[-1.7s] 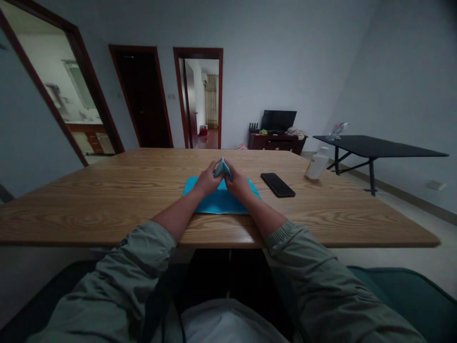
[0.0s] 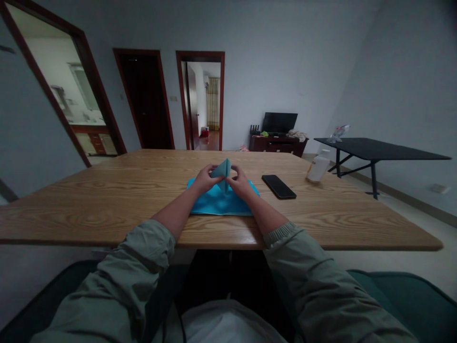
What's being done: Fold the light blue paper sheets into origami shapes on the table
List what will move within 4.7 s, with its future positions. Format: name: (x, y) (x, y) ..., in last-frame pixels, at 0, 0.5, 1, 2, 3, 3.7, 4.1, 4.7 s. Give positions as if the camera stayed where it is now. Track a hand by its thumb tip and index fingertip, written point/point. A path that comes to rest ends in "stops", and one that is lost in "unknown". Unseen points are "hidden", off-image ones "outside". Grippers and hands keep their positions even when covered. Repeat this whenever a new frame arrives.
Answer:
left hand: (225, 177)/(221, 168) (219, 175)/(220, 170) (220, 175)/(222, 172) (208, 170)/(209, 170) (220, 176)/(217, 177) (224, 176)/(222, 183) (219, 171)/(221, 168) (212, 167)/(211, 170)
right hand: (227, 178)/(229, 167) (230, 176)/(235, 170) (227, 176)/(228, 175) (242, 170)/(243, 165) (236, 168)/(237, 169) (228, 171)/(230, 174) (233, 174)/(232, 175) (234, 174)/(234, 174)

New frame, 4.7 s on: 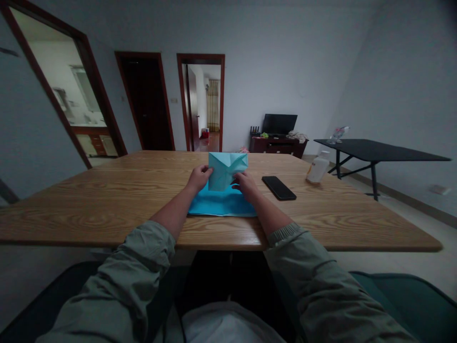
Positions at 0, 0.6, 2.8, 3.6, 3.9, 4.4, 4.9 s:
light blue creased paper sheet: (225, 168) (219, 174) (233, 171) (223, 160) (224, 162) (221, 170) (222, 193)

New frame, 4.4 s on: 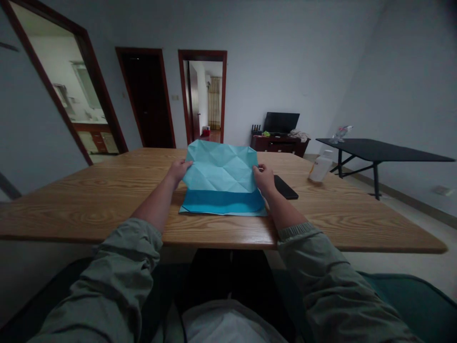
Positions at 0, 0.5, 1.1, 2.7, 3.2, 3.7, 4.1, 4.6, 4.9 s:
light blue creased paper sheet: (222, 168) (224, 191) (221, 195) stops
right hand: (254, 167)/(254, 169) (254, 180)/(255, 183) (250, 187)/(253, 191) (221, 188)/(219, 183) (221, 188)/(225, 179) (221, 185)/(232, 178) (224, 185)/(237, 180) (230, 186)/(238, 183) (235, 187)/(243, 184)

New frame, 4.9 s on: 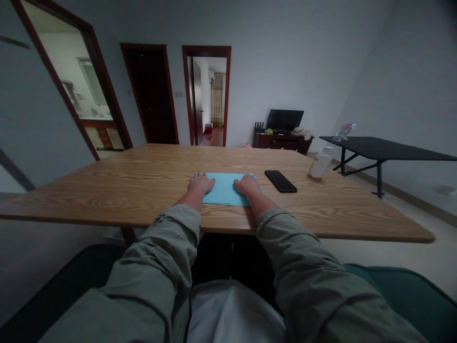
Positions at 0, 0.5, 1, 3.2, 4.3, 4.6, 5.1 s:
left hand: (214, 179)/(204, 174) (203, 192)/(200, 180) (187, 207)/(199, 185) (214, 170)/(213, 169) (200, 180)/(193, 174) stops
right hand: (238, 181)/(245, 178) (257, 203)/(253, 187) (262, 211)/(254, 188) (238, 174)/(239, 176) (245, 185)/(248, 178) stops

